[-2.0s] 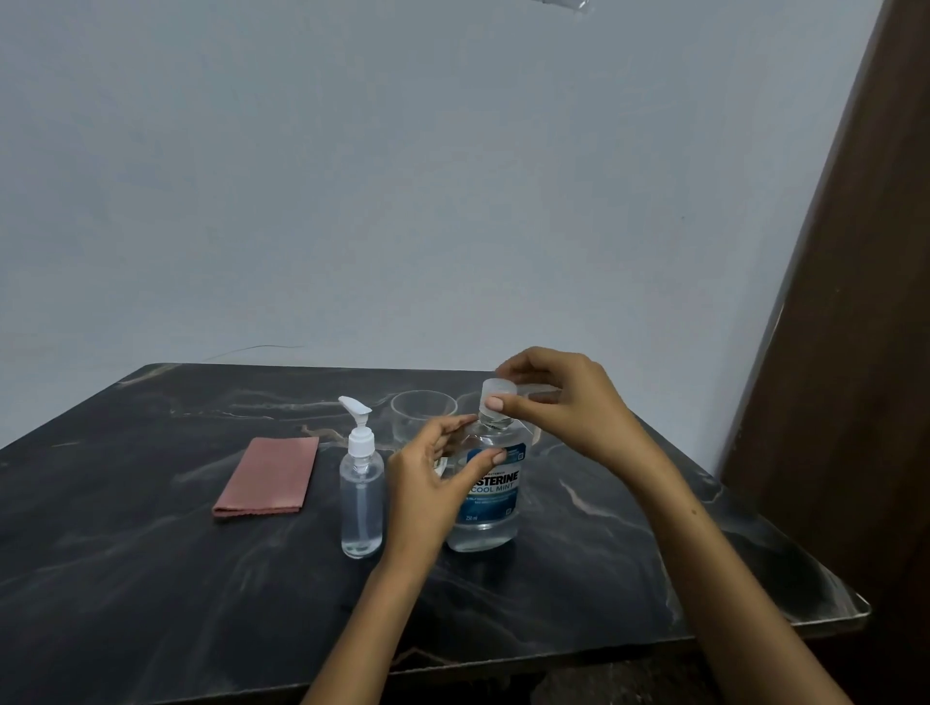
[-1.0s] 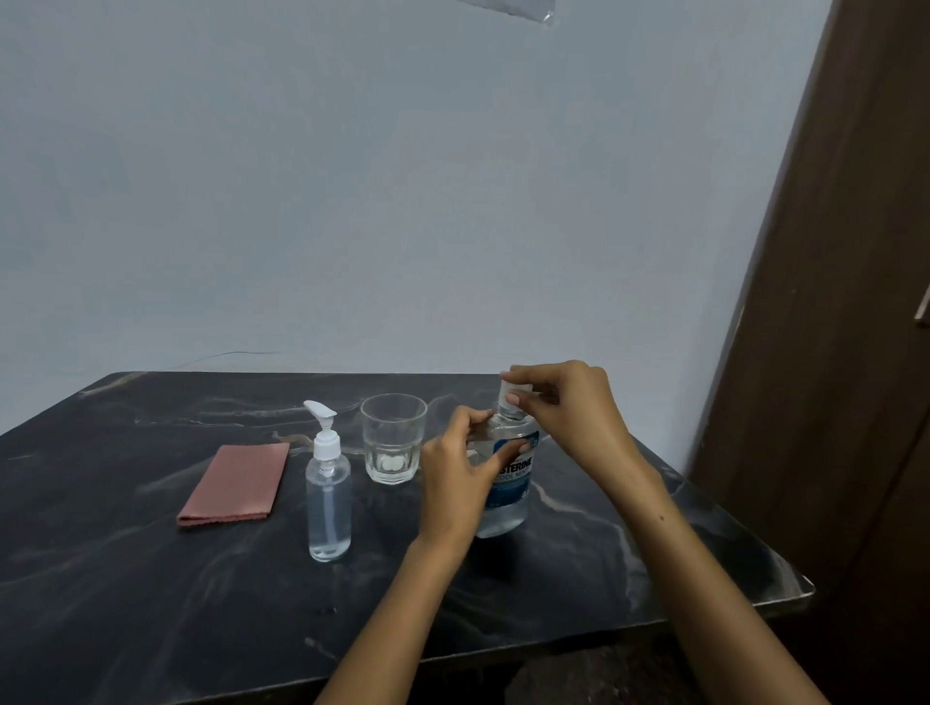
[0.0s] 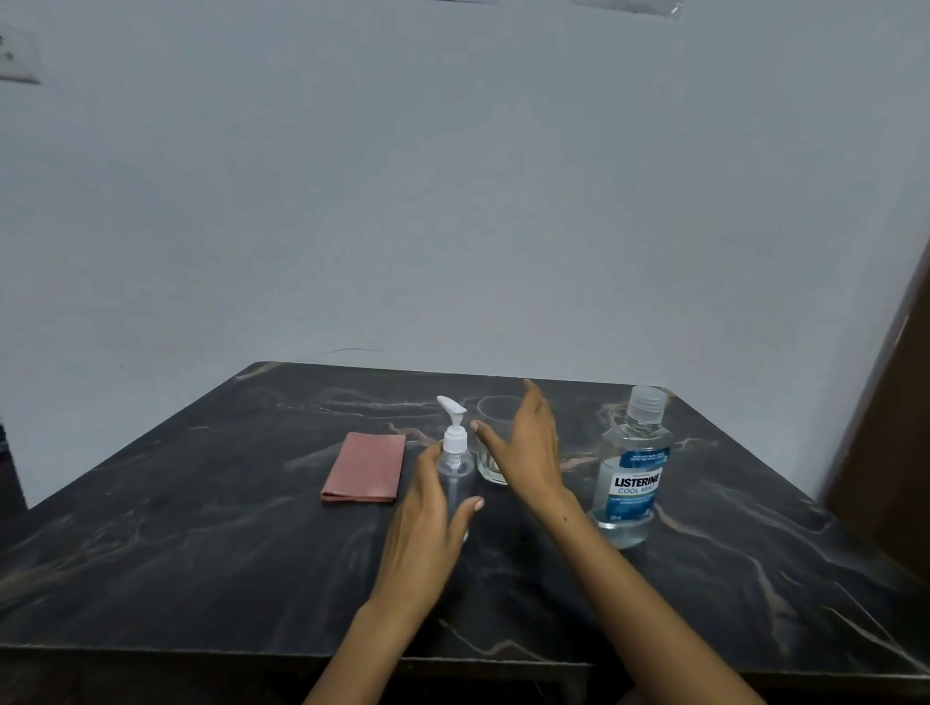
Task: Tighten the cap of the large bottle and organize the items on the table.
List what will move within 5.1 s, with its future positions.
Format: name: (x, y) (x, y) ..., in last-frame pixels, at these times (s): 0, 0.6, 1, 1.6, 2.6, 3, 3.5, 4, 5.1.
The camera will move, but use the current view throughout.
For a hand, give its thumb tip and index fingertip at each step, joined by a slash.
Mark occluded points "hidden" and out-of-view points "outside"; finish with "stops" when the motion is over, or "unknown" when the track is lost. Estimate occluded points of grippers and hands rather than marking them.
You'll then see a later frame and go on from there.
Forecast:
small clear pump bottle: (455, 474) (446, 478) (450, 477) (520, 444) (542, 472) (545, 477) stops
clear drinking glass: (500, 439) (499, 468) (496, 477) (496, 477) (460, 486) stops
left hand: (482, 493)/(454, 442) (474, 495)/(448, 444) (481, 497)/(449, 438) (520, 531)/(465, 428) (481, 489)/(435, 431) stops
right hand: (476, 421)/(528, 381) (480, 454)/(520, 401) (480, 448)/(501, 398) (510, 419)/(519, 390) (491, 404)/(477, 377) (484, 413)/(478, 403) (482, 409)/(482, 406) (486, 404)/(486, 404) (487, 403)/(489, 403)

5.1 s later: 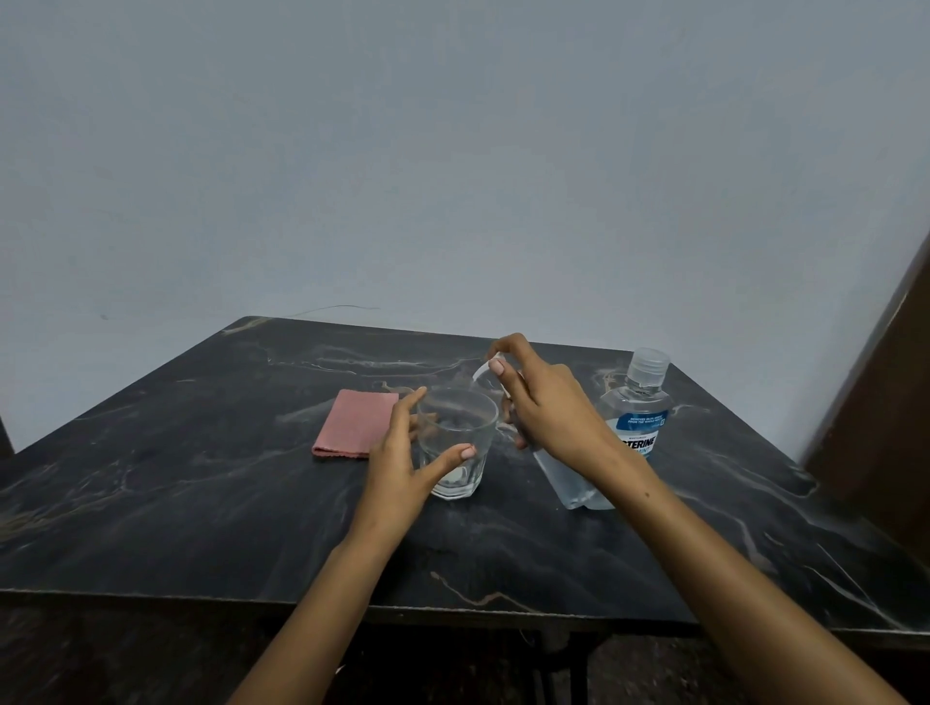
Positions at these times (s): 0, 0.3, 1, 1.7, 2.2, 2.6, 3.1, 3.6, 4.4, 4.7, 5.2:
Listerine mouthwash bottle: (632, 430) (632, 430) (632, 430) (632, 430) (632, 430) (632, 430) (632, 430) (632, 430) (580, 386) (580, 383) (574, 381)
small clear pump bottle: (542, 439) (542, 440) (519, 417) (509, 399) (507, 390) stops
clear drinking glass: (455, 443) (456, 443) (448, 419) (445, 406) (444, 397) stops
left hand: (476, 447)/(431, 387) (482, 457)/(431, 388) (467, 432)/(428, 373) (462, 416)/(424, 360) (456, 407)/(424, 352) (459, 404)/(425, 350) (438, 404)/(410, 357) (572, 476)/(569, 435) (584, 429)/(551, 394) (586, 424)/(551, 393) (578, 420)/(545, 392)
right hand: (486, 361)/(488, 362) (498, 358)/(498, 354) (499, 406)/(540, 349) (489, 390)/(514, 369) (486, 384)/(510, 366) (487, 387)/(513, 363) (484, 404)/(526, 371) (611, 481)/(627, 471) (576, 424)/(590, 409) (565, 426)/(585, 403) (565, 429)/(584, 399)

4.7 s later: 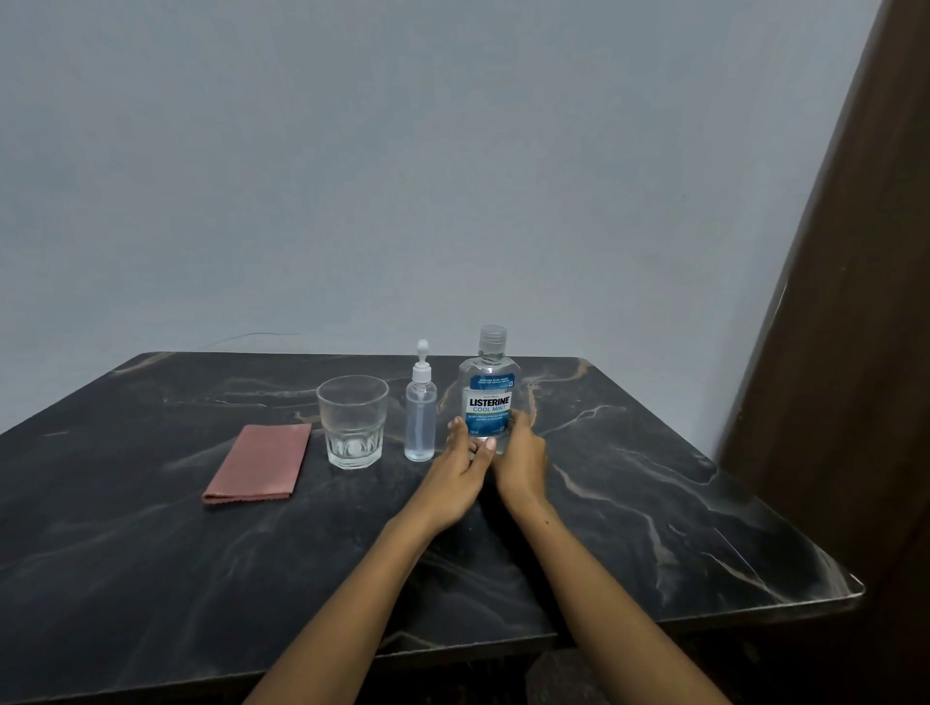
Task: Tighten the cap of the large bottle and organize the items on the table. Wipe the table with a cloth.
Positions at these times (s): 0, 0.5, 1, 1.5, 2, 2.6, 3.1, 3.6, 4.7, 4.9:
folded pink cloth: (260, 464) (260, 464) (260, 464) (260, 464) (266, 460) (287, 538) (422, 525) (317, 547) (279, 556) (313, 510)
left hand: (495, 437)/(464, 408) (489, 434)/(459, 408) (471, 444)/(464, 427) (187, 467)/(203, 444) (206, 478)/(222, 453) (229, 483)/(233, 456) (275, 513)/(267, 475) (259, 504)/(256, 471) (165, 519)/(183, 486) (174, 517)/(182, 483)
right hand: (480, 440)/(500, 414) (481, 444)/(499, 410) (497, 437)/(518, 407) (257, 486)/(277, 460) (246, 476)/(250, 459) (224, 577)/(255, 508) (382, 529)/(380, 483) (247, 564)/(221, 512) (230, 581)/(211, 538) (270, 515)/(265, 486)

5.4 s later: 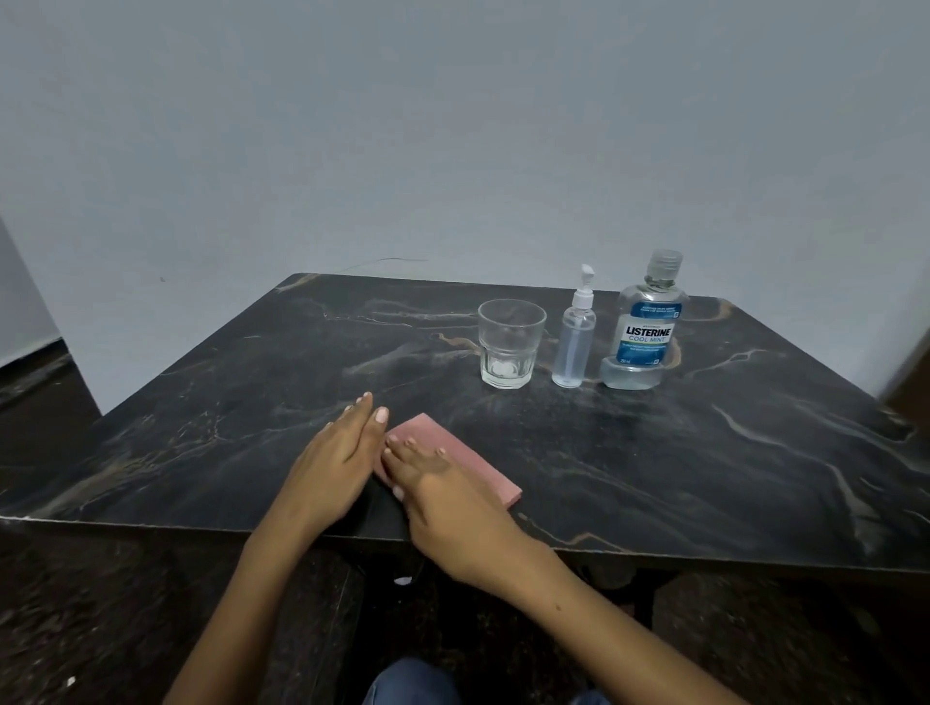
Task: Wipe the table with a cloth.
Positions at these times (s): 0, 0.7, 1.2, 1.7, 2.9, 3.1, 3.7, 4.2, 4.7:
folded pink cloth: (449, 470) (544, 464) (656, 467) (746, 497) (647, 438) (719, 489) (734, 463) (700, 440) (737, 460)
left hand: (384, 415)/(373, 389) (504, 441)/(471, 393) (510, 454)/(482, 409) (553, 450)/(514, 410) (578, 455)/(545, 411) (592, 455)/(557, 412) (650, 454)/(615, 399) (670, 454)/(636, 405) (689, 451)/(659, 409)
right hand: (401, 479)/(381, 434) (500, 477)/(462, 441) (618, 457)/(605, 424) (698, 484)/(678, 444) (614, 431)/(601, 404) (690, 494)/(661, 454) (696, 446)/(683, 419) (669, 432)/(652, 409) (694, 450)/(676, 418)

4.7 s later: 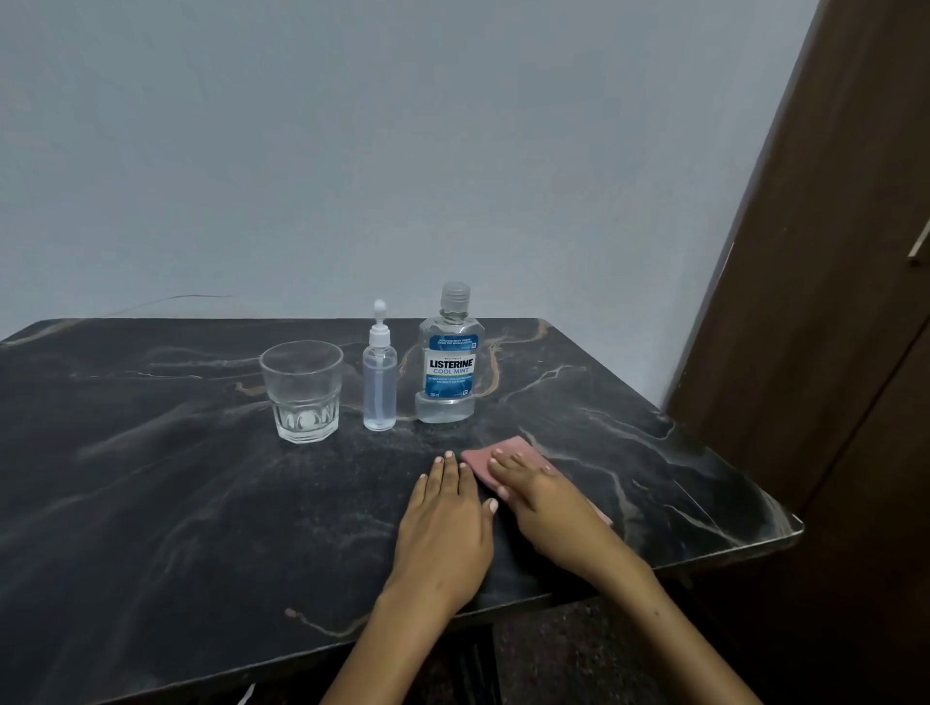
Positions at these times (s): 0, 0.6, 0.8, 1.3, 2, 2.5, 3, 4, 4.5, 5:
folded pink cloth: (533, 486) (627, 497) (584, 531) (582, 468) (443, 497) (220, 368) (192, 462) (191, 461) (196, 445) (195, 442)
left hand: (488, 486)/(464, 444) (486, 490)/(465, 446) (484, 490)/(464, 447) (487, 487)/(466, 447) (335, 480)/(332, 451) (127, 495)/(129, 461) (155, 507)/(161, 454) (164, 497)/(190, 479) (152, 484)/(190, 457) (147, 484)/(186, 464)
right hand: (497, 482)/(483, 449) (589, 476)/(593, 453) (542, 511)/(541, 467) (549, 458)/(542, 438) (407, 486)/(406, 470) (222, 371)/(224, 344) (238, 450)/(249, 455) (212, 492)/(203, 454) (213, 470)/(216, 457) (210, 469)/(217, 456)

